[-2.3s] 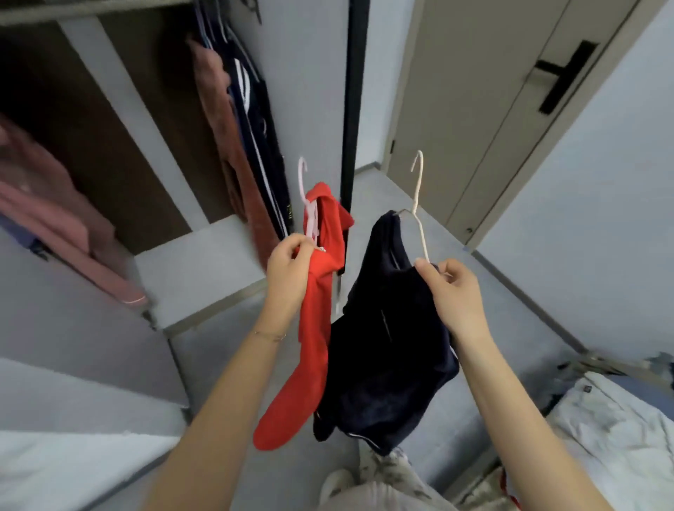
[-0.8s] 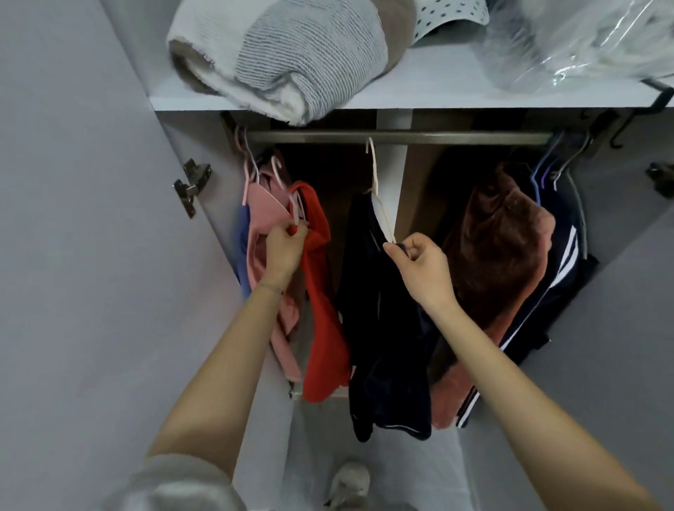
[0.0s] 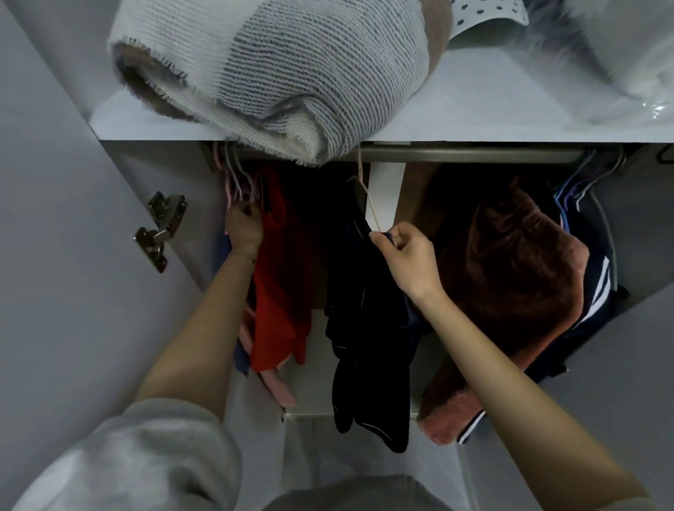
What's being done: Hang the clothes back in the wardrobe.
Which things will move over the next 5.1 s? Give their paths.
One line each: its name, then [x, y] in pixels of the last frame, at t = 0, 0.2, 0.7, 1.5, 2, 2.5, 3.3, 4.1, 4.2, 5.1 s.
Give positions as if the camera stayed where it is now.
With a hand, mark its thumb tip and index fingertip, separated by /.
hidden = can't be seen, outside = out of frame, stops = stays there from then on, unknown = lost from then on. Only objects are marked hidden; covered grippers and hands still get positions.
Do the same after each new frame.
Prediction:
red top on a hanger: [280, 279] [274, 281] [266, 293] [247, 282] [285, 417] stops
dark navy top on a hanger: [371, 321] [370, 322] [326, 318] [295, 317] [298, 297] stops
left hand: [250, 210]/[261, 215] [253, 207]/[251, 197] [252, 259]/[244, 237] [313, 261]/[305, 240] [608, 493]/[606, 455] outside unknown
right hand: [374, 233]/[398, 252] [357, 230]/[379, 247] [299, 236]/[313, 248] [378, 272]/[380, 263] outside unknown

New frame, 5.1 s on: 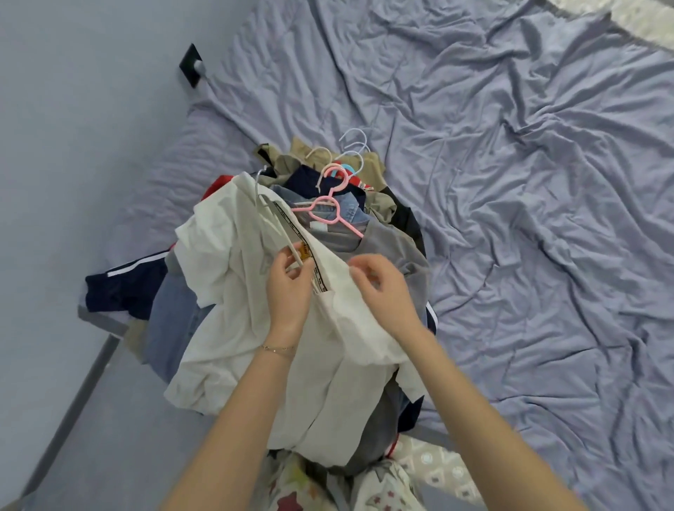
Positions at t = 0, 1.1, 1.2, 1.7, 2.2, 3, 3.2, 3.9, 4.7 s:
white T-shirt on a hanger: [295, 327] [273, 372] [276, 385] outside outside outside outside hidden hidden
gray top on a pink hanger: [384, 258] [314, 320] [312, 351] outside hidden hidden hidden hidden hidden
left hand: [309, 260]/[304, 242] [253, 329]/[255, 326] [225, 356]/[227, 351] outside unknown
right hand: [352, 269]/[346, 266] [311, 287]/[332, 307] [282, 305]/[308, 326] outside unknown

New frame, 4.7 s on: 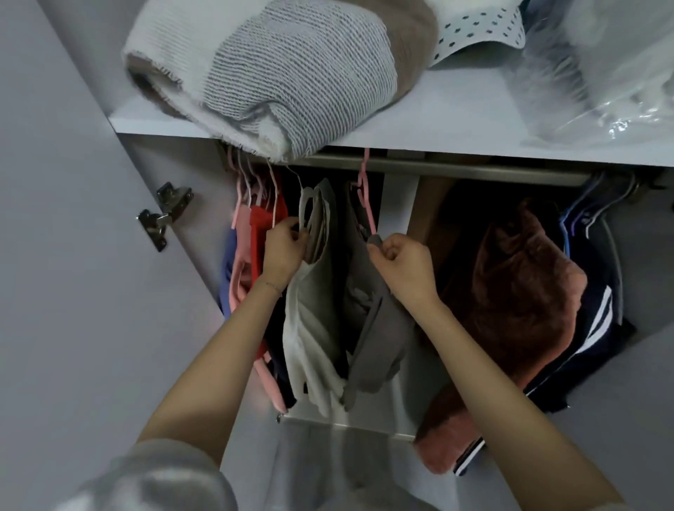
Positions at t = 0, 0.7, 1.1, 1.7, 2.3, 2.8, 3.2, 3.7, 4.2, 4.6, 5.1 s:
white T-shirt on a hanger: [311, 311] [285, 310] [278, 313] [288, 318] [285, 328] [285, 328] [285, 328] [266, 331] [272, 331] [275, 326] [276, 333]
gray top on a pink hanger: [376, 316] [339, 294] [325, 293] [333, 302] [322, 310] [309, 311] [310, 318] [295, 330] [300, 331] [306, 324] [306, 341]
left hand: [301, 234]/[308, 234] [270, 231]/[274, 236] [271, 229]/[276, 235] [280, 220]/[287, 227] [259, 234]/[263, 216] [251, 243]/[251, 222] [257, 253]/[264, 234] [260, 258]/[269, 250] [300, 254]/[309, 258] [311, 262]/[315, 259] [317, 265]/[321, 256]
right hand: [371, 245]/[385, 265] [347, 230]/[359, 246] [337, 228]/[348, 244] [350, 230]/[359, 247] [316, 229]/[326, 242] [296, 239]/[306, 251] [315, 258]/[311, 266] [318, 265]/[310, 268] [316, 265]/[308, 272] [321, 270]/[313, 271] [311, 286]/[313, 293]

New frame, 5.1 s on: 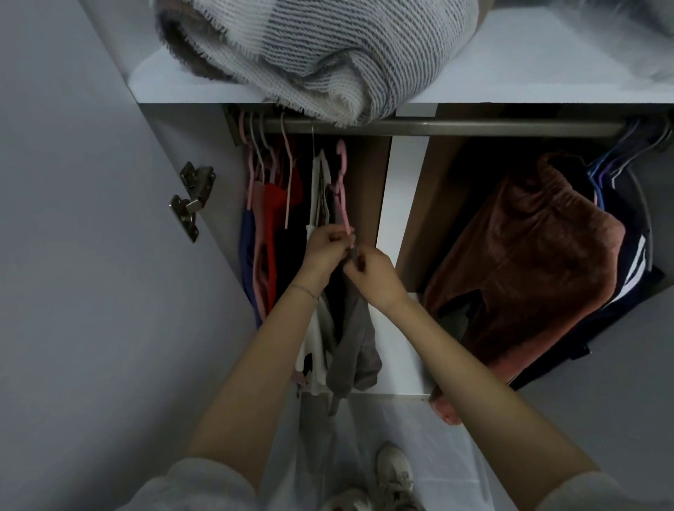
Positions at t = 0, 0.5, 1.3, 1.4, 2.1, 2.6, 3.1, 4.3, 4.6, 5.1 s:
white T-shirt on a hanger: [317, 316] [330, 305] [311, 303] [307, 308] [332, 344] stops
gray top on a pink hanger: [355, 321] [363, 300] [339, 303] [335, 299] [374, 341] stops
left hand: [350, 241]/[352, 231] [329, 224]/[315, 200] [300, 217]/[300, 209] [298, 212]/[300, 214] outside/[668, 492] unknown
right hand: [347, 264]/[351, 271] [353, 216]/[355, 223] [327, 224]/[333, 240] [340, 230]/[343, 243] outside unknown

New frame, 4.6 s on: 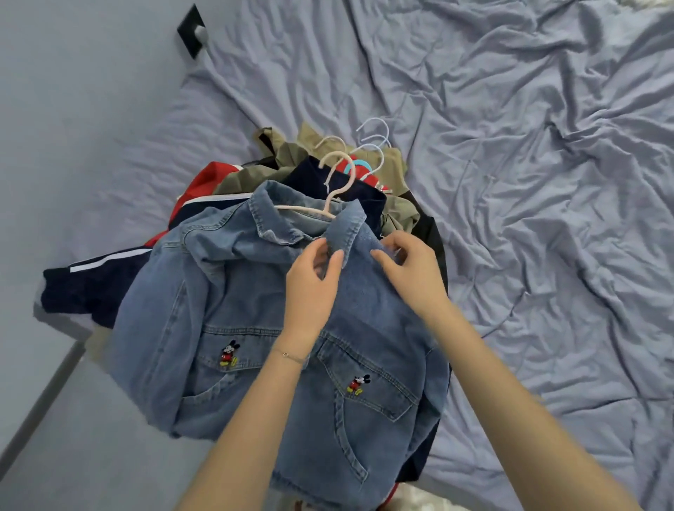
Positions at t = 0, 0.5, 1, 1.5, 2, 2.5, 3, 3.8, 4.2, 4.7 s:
blue denim jacket on a hanger: [290, 342] [291, 348] [297, 360] outside outside outside outside outside outside hidden
navy track jacket with white stripes on a hanger: [337, 190] [332, 215] [325, 268] outside hidden hidden hidden hidden hidden hidden
left hand: [341, 252]/[333, 239] [324, 278]/[320, 278] [272, 348]/[256, 338] outside unknown
right hand: [376, 252]/[380, 256] [380, 257]/[377, 251] [360, 273]/[370, 287] outside unknown

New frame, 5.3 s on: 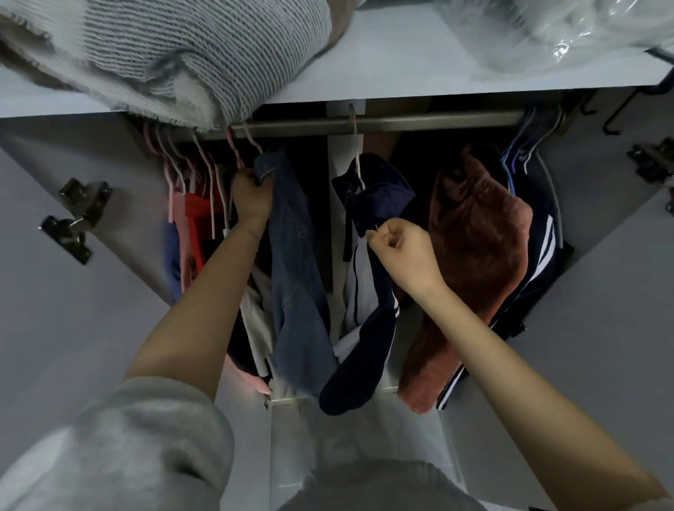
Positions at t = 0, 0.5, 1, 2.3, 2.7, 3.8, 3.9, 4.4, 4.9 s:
blue denim jacket on a hanger: [295, 284] [287, 297] [276, 295] hidden hidden hidden hidden hidden hidden
navy track jacket with white stripes on a hanger: [366, 290] [335, 283] [311, 298] outside hidden hidden hidden hidden hidden
left hand: [268, 177]/[268, 185] [258, 190]/[254, 189] [244, 227]/[247, 212] outside unknown
right hand: [370, 232]/[383, 252] [320, 210]/[335, 224] [282, 229]/[292, 239] unknown

